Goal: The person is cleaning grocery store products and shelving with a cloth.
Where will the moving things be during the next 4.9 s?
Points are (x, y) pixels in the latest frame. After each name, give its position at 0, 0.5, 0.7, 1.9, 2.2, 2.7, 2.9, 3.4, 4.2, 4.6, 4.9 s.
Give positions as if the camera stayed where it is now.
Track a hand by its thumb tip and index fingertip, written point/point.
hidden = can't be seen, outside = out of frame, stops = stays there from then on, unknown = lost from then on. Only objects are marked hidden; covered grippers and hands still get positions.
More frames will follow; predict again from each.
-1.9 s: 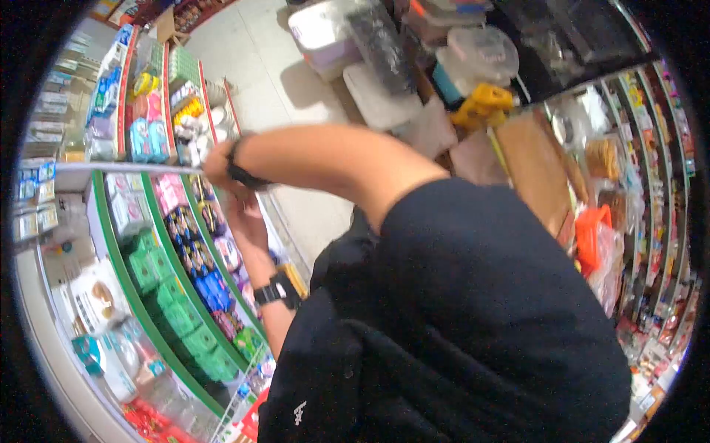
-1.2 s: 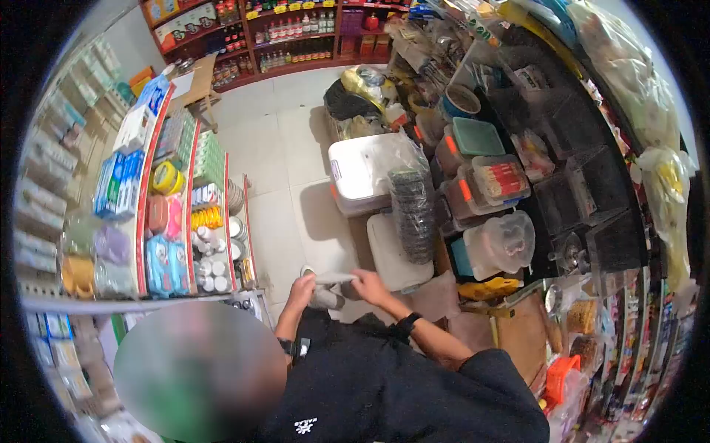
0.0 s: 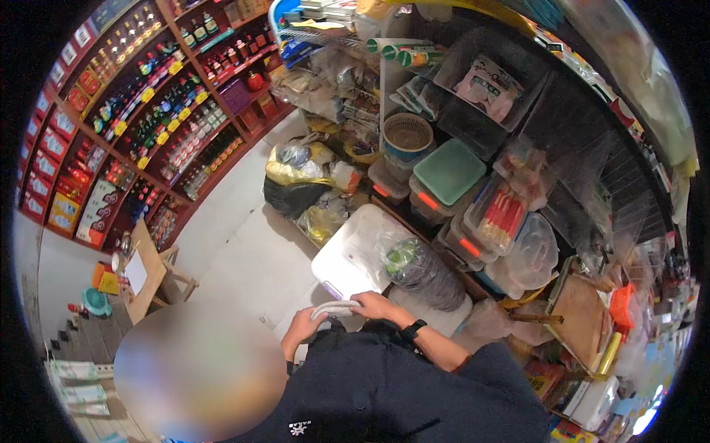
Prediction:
light grey cleaning cloth: (335, 308) (331, 252) (312, 227) (310, 198) (310, 194) (294, 186) (288, 174) (315, 191) (312, 185) (317, 183) (338, 204)
green and white cling film roll: (419, 58) (419, 58) (419, 58) (342, 128) (321, 171) (304, 191) (300, 195) (314, 183) (317, 193) (335, 174) (356, 190)
left hand: (334, 312)/(329, 308) (327, 228)/(339, 236) (305, 211)/(318, 216) (284, 207)/(296, 205) (295, 190)/(311, 189) (299, 185)/(305, 177) (300, 174)/(305, 168) (300, 162)/(315, 162) (294, 163)/(319, 164) (332, 204)/(329, 182) (345, 226)/(343, 191)
right hand: (358, 305)/(359, 303) (371, 204)/(374, 202) (376, 97)/(381, 86) (355, 171)/(365, 154) (327, 209)/(340, 192) (313, 225)/(326, 210) (314, 223)/(321, 218) (320, 219)/(338, 206) (333, 216)/(332, 218) (343, 208)/(362, 191) (338, 180)/(349, 178)

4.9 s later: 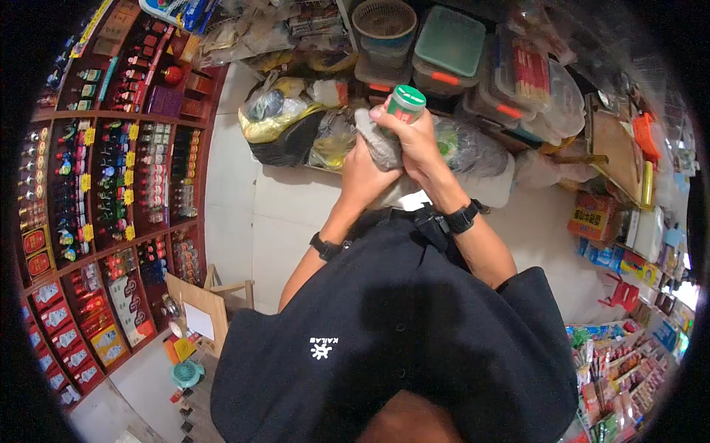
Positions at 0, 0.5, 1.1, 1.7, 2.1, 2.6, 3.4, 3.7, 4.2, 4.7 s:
light grey cleaning cloth: (378, 141) (393, 186) (333, 141) (375, 145) (347, 168) (351, 164) (380, 156) (378, 163) (357, 158) (382, 147)
green and white cling film roll: (399, 114) (411, 136) (401, 147) (406, 153) (435, 146) (421, 148) (418, 159) (450, 160) (451, 169) (409, 166)
left hand: (402, 163)/(375, 122) (402, 198)/(401, 161) (329, 170)/(329, 150) (376, 180)/(384, 156) (333, 189)/(325, 166) (364, 188)/(360, 170) (385, 180)/(387, 158) (361, 170)/(363, 151) (322, 148)/(352, 137) (368, 134)/(391, 131)
right hand: (377, 113)/(386, 103) (396, 134)/(398, 116) (384, 154)/(391, 133) (389, 152)/(399, 130) (407, 143)/(419, 133) (391, 153)/(406, 132) (401, 155)/(416, 135) (420, 143)/(438, 134) (416, 146)/(442, 136) (386, 166)/(416, 138)

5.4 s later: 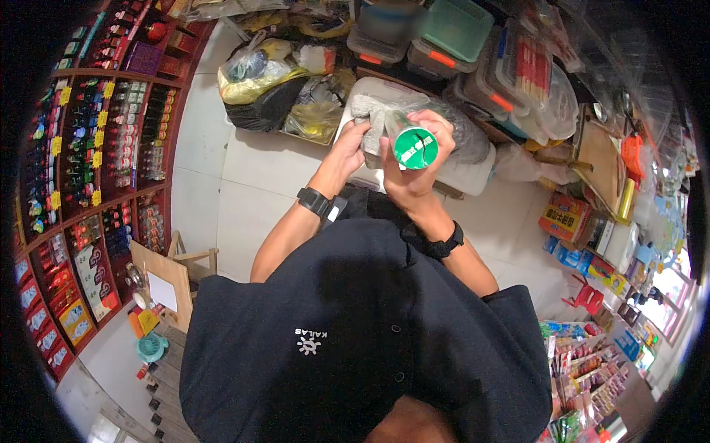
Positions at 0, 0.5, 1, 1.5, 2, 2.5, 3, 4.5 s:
light grey cleaning cloth: (374, 120) (368, 123) (347, 127) (373, 133) (425, 180) (420, 192) (350, 250) (284, 240)
green and white cling film roll: (409, 142) (416, 124) (451, 129) (446, 127) (465, 149) (461, 157) (369, 187) (270, 191)
left hand: (375, 116)/(381, 111) (369, 120)/(375, 117) (321, 116)/(341, 111) (358, 123)/(376, 118) (423, 157)/(425, 142) (418, 191)/(419, 172) (356, 253)/(357, 236) (287, 239)/(288, 224)
right hand: (379, 137)/(423, 119) (390, 118)/(430, 100) (489, 108)/(482, 106) (497, 108)/(490, 104) (509, 133)/(504, 129) (493, 135)/(489, 134) (378, 128)/(352, 130) (228, 142)/(219, 160)

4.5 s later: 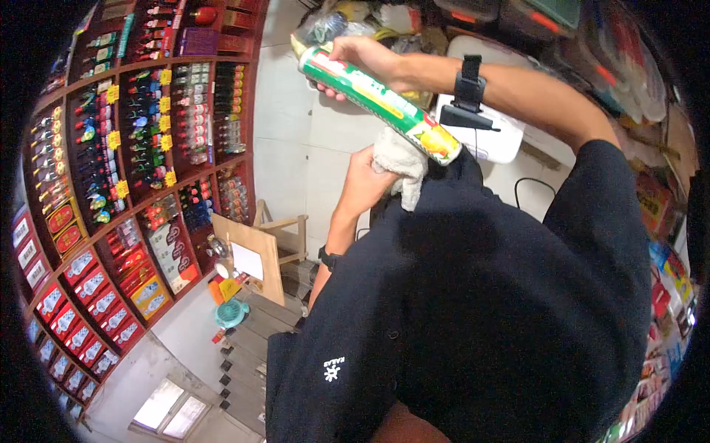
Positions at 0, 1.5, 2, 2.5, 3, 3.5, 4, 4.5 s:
light grey cleaning cloth: (401, 163) (301, 53) (321, 13) outside outside (384, 11) (371, 24) (361, 31)
green and white cling film roll: (379, 103) (300, 5) (326, 2) outside (360, 14) outside hidden hidden
left hand: (405, 160)/(404, 143) (297, 42)/(321, 25) outside outside outside (379, 0)/outside (361, 13)/(367, 8) (348, 20)/(354, 16)
right hand: (321, 50)/(310, 74) outside outside (388, 32)/(396, 33) (398, 39)/(388, 44) (419, 8)/(433, 9) unknown

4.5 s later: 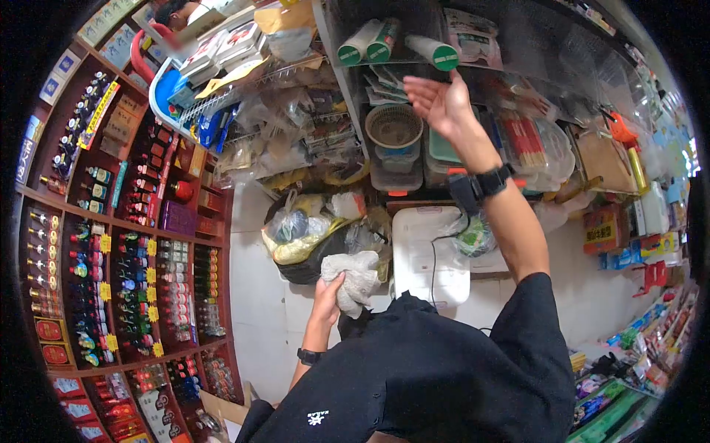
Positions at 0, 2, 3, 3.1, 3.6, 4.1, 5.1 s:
light grey cleaning cloth: (353, 278) (270, 232) (334, 354) (337, 365) (391, 381) (422, 388) (332, 361)
green and white cling film roll: (384, 40) (438, 142) (370, 307) (368, 317) (405, 344) (433, 378) (347, 347)
left hand: (343, 271)/(345, 261) (242, 252)/(254, 224) (362, 350)/(361, 338) (364, 355)/(365, 346) (413, 386)/(412, 372) (447, 396)/(445, 377) (350, 369)/(344, 352)
right hand: (450, 66)/(409, 78) (480, 192)/(482, 165) (375, 356)/(393, 351) (373, 364)/(393, 359) (414, 392)/(432, 378) (457, 417)/(462, 401) (358, 393)/(367, 380)

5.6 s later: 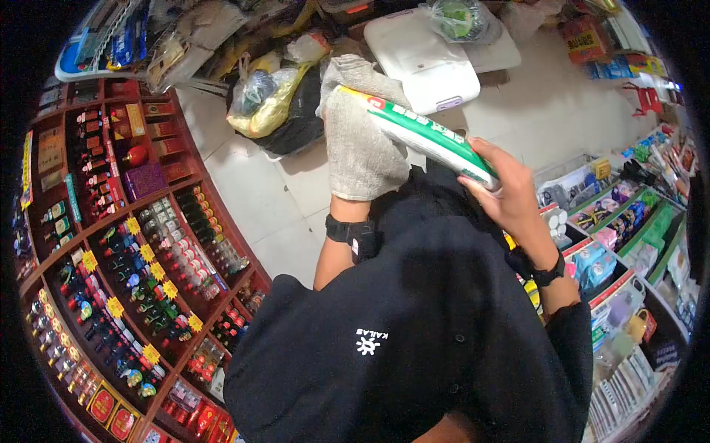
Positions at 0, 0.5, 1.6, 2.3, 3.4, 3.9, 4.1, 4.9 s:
light grey cleaning cloth: (362, 138) (401, 136) (412, 152) (396, 135) (399, 95) (396, 100) (404, 104) (406, 128)
green and white cling film roll: (416, 132) (408, 115) (431, 127) (466, 88) (387, 80) (401, 107) (401, 110) (413, 119)
left hand: (409, 148)/(393, 122) (439, 141)/(427, 118) (426, 123)/(434, 120) (405, 120)/(406, 102) (392, 91)/(381, 70) (389, 113)/(389, 89) (398, 110)/(395, 87) (392, 109)/(395, 94)
right hand: (464, 176)/(472, 140) (456, 151)/(450, 142) (461, 71)/(453, 65) (510, 59)/(509, 59) (442, 81)/(452, 77) (461, 109)/(450, 115) (458, 118)/(446, 122) (453, 148)/(454, 150)

